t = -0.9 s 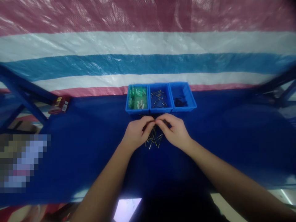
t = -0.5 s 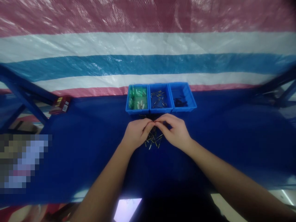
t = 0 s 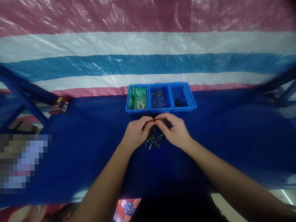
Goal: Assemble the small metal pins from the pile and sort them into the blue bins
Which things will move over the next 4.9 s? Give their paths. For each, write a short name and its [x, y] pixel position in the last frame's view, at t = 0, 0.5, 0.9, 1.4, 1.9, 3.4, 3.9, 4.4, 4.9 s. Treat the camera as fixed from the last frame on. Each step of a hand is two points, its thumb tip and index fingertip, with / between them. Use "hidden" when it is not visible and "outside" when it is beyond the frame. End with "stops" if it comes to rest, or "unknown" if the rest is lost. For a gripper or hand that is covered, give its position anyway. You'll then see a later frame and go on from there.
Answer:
small metal pin: [154, 120] [155, 122] [155, 121] [154, 121] [168, 109] hidden hidden hidden hidden
right hand: [157, 122]/[155, 120] [157, 123]/[156, 125] [157, 122]/[156, 124] [157, 123]/[154, 122] [169, 108]/[168, 113] [165, 120]/[161, 118] [159, 123]/[158, 121] [158, 121]/[159, 119] [158, 122]/[157, 119]

